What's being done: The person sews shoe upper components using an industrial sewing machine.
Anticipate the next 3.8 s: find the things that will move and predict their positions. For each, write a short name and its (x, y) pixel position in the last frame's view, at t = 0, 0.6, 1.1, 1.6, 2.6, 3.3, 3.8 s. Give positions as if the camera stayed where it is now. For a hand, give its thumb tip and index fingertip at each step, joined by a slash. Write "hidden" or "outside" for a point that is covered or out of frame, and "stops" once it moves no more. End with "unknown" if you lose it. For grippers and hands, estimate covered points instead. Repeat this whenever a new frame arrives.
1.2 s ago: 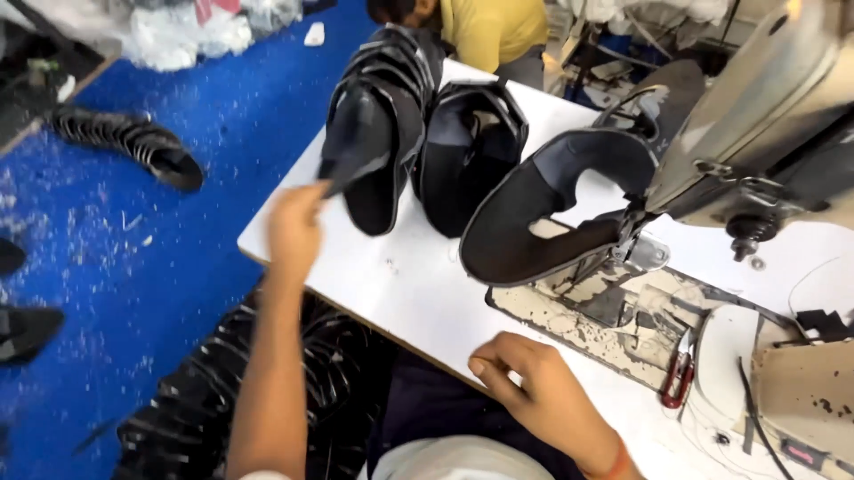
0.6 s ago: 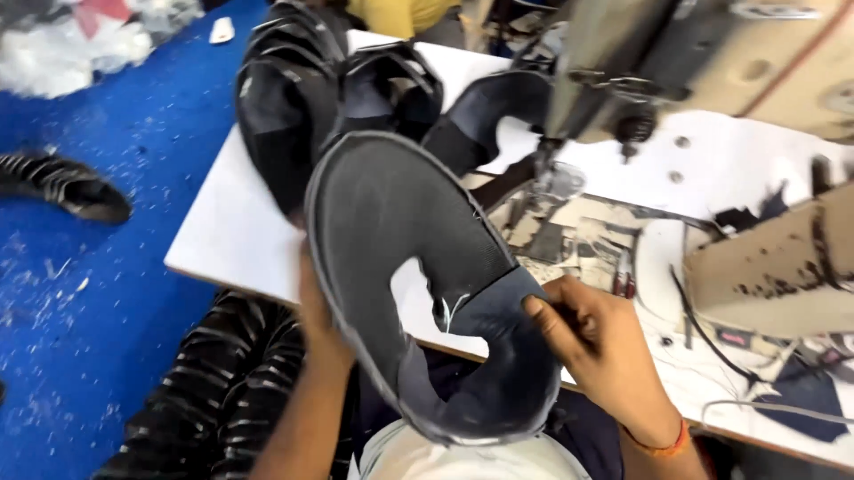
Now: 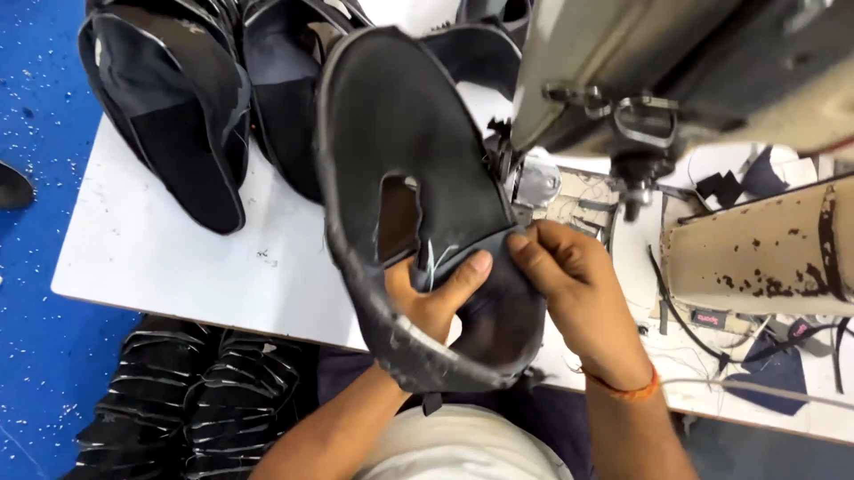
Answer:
black shoe upper: (424, 213) (445, 146) (456, 134) (466, 141) (496, 126) (460, 157) (462, 131)
left hand: (484, 258)/(478, 242) (475, 205)/(465, 153) (461, 147)/(470, 137) (473, 180)/(487, 139) (480, 154)/(487, 109) (464, 169)/(477, 160) (459, 181)/(465, 177)
right hand: (514, 243)/(521, 273) (504, 216)/(485, 247) (504, 200)/(491, 236) (617, 86)/(598, 86) (644, 78)/(640, 77) (493, 235)/(477, 259) (507, 212)/(491, 246)

